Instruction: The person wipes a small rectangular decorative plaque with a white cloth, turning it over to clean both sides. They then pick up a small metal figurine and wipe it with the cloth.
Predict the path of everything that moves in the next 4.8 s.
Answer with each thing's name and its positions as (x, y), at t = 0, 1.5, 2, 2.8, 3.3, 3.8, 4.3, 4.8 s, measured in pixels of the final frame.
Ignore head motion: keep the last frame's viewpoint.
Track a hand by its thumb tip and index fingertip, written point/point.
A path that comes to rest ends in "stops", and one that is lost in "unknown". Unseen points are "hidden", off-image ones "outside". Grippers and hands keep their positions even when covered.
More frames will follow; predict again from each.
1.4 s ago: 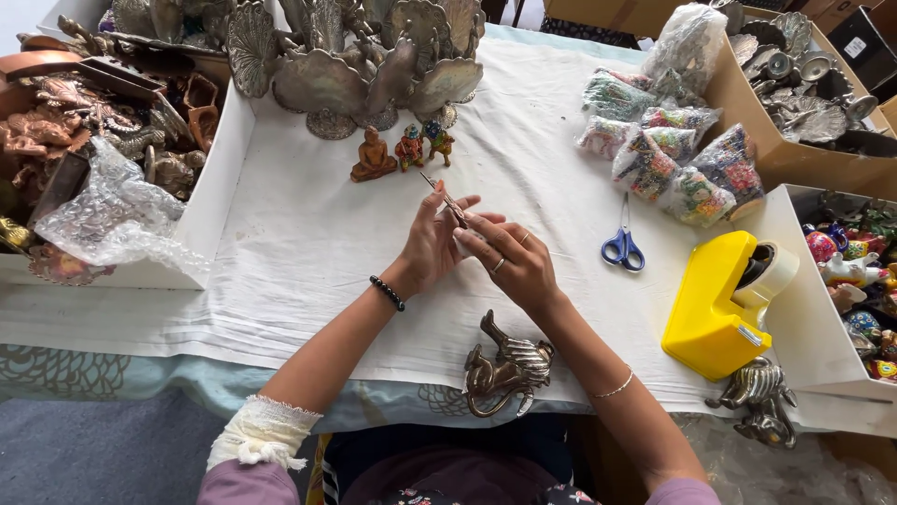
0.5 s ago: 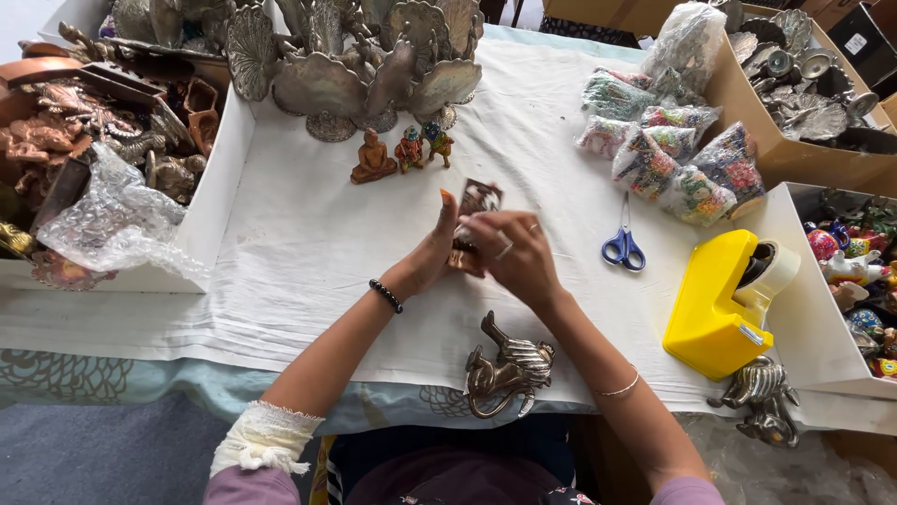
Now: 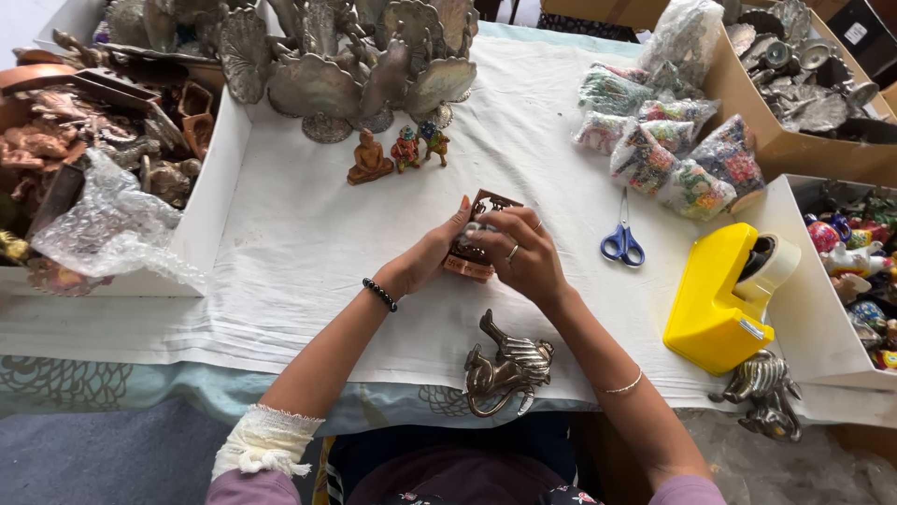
small white cloth: (476, 230) (478, 226) (481, 227) (462, 236) (481, 212) (491, 202) (500, 199) (498, 209)
left hand: (463, 202)/(492, 224) (446, 208)/(490, 239) (451, 214)/(494, 242) (433, 200)/(475, 212) (434, 194)/(485, 220) (448, 201)/(497, 225) (446, 197)/(497, 221) (441, 196)/(493, 222)
right hand: (484, 238)/(473, 235) (473, 239)/(465, 234) (481, 241)/(469, 239) (467, 259)/(460, 254) (479, 237)/(476, 225) (494, 218)/(490, 210) (498, 215)/(497, 204) (496, 233)/(494, 223)

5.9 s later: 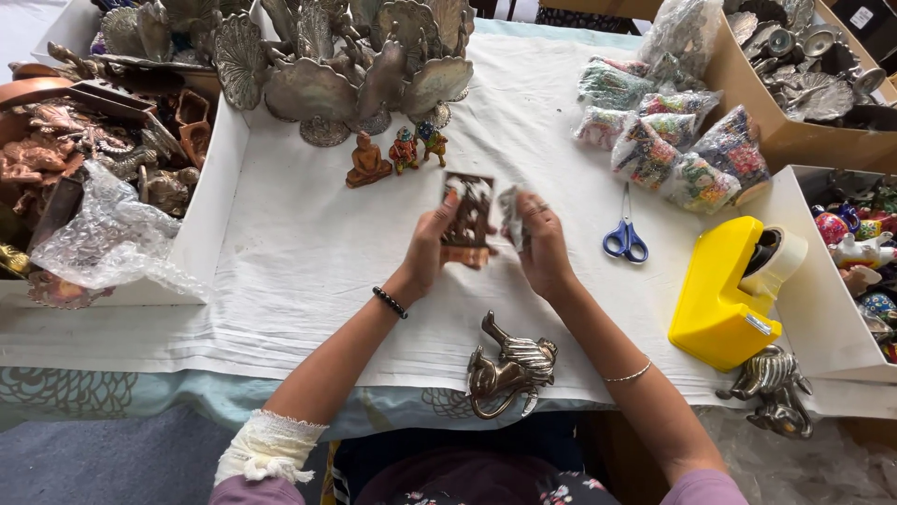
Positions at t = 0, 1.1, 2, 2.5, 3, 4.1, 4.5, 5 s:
rectangular copper relief plaque: (467, 219) (482, 220) (303, 161) (311, 164) (311, 164) (311, 166) (324, 185) (324, 185)
small white cloth: (512, 217) (503, 217) (496, 235) (494, 236) (494, 237) (493, 237) (490, 236) (463, 241)
left hand: (450, 196)/(485, 214) (483, 235)/(490, 198) (318, 156)/(312, 153) (328, 162)/(314, 144) (318, 155)/(307, 148) (303, 147)/(305, 147) (301, 142)/(269, 125) (856, 215)/outside
right hand: (525, 196)/(509, 196) (494, 221)/(500, 209) (482, 237)/(483, 230) (481, 238)/(482, 231) (479, 239)/(482, 232) (478, 238)/(481, 232) (478, 239)/(481, 231) (451, 250)/(453, 239)

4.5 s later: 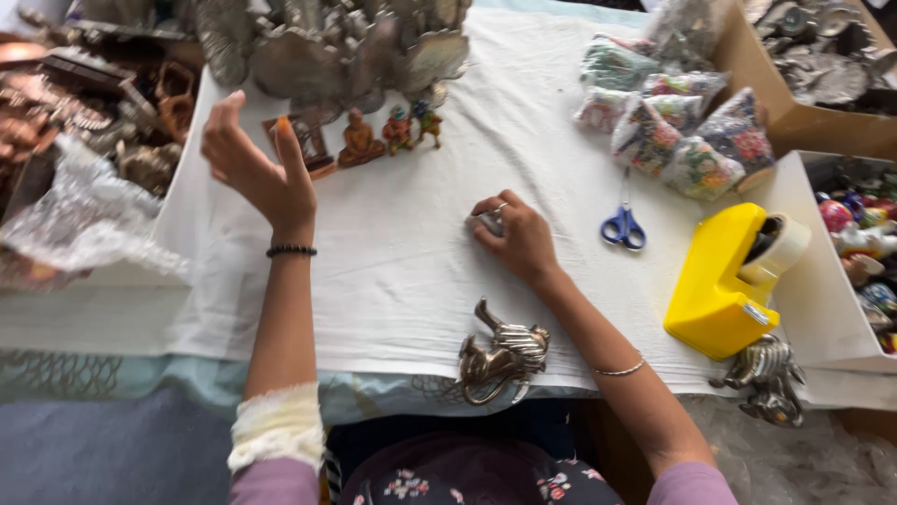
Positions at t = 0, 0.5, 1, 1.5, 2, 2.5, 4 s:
small white cloth: (486, 222) (459, 227) (485, 226) (478, 231) (493, 225) (493, 222) (480, 205)
copper deity figurine with arched back: hidden hidden outside outside outside outside (449, 245)
left hand: (288, 122)/(254, 104) (866, 202)/outside (896, 267)/outside outside outside outside (455, 264)/(468, 253)
right hand: (474, 225)/(477, 216) (446, 237)/(448, 225) (478, 232)/(479, 223) (471, 236)/(474, 229) (484, 229)/(487, 222) (484, 227)/(486, 217) (473, 219)/(468, 203)

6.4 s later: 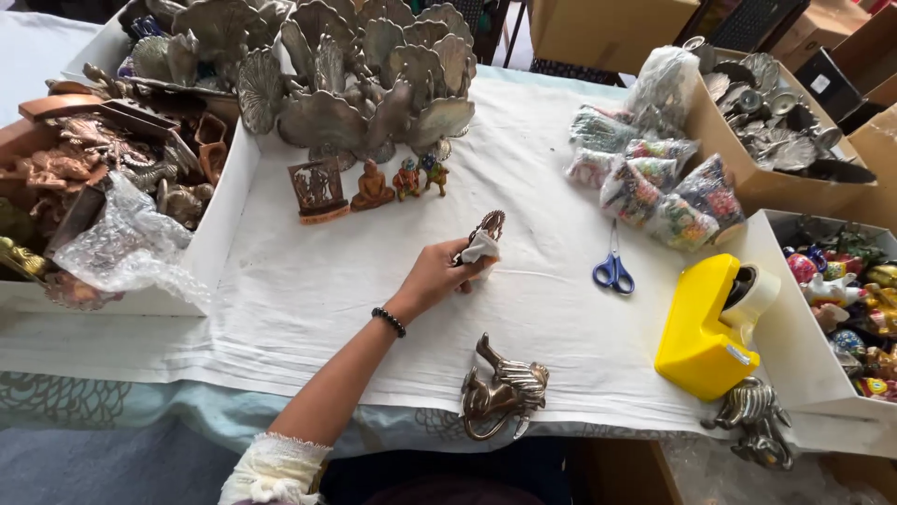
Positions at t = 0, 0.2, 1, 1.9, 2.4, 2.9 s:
small white cloth: (479, 248) (477, 250) (471, 246) (483, 240) (492, 234) (481, 243)
left hand: (492, 263)/(490, 255) (489, 266)/(488, 257) (476, 266)/(473, 254) (480, 284)/(483, 265) (473, 271)/(478, 247) (474, 273)/(475, 222)

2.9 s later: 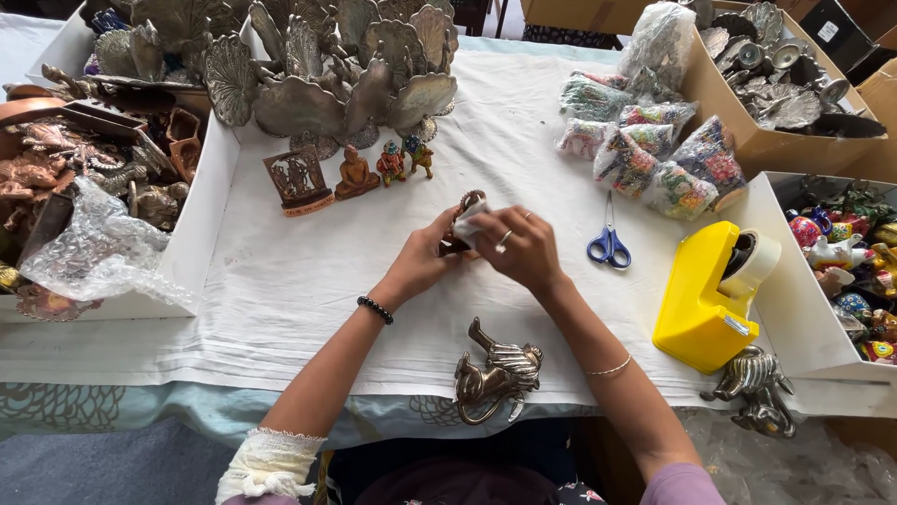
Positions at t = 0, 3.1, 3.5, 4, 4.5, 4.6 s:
small white cloth: (471, 224) (485, 233) (472, 231) (481, 235) (471, 247) (467, 246)
left hand: (467, 255)/(465, 203) (470, 237)/(476, 219) (454, 241)/(468, 222) (469, 261)/(476, 217) (470, 261)/(478, 226) (464, 261)/(478, 226)

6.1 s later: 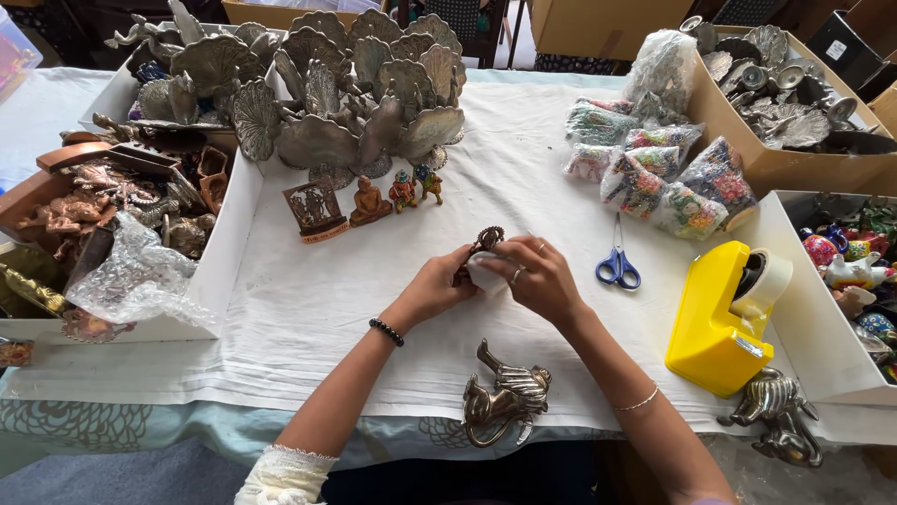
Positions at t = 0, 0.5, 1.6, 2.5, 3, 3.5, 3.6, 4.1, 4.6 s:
right hand: (499, 260)/(479, 262) (496, 265)/(487, 261) (510, 267)/(500, 260) (500, 265)/(488, 263) stops

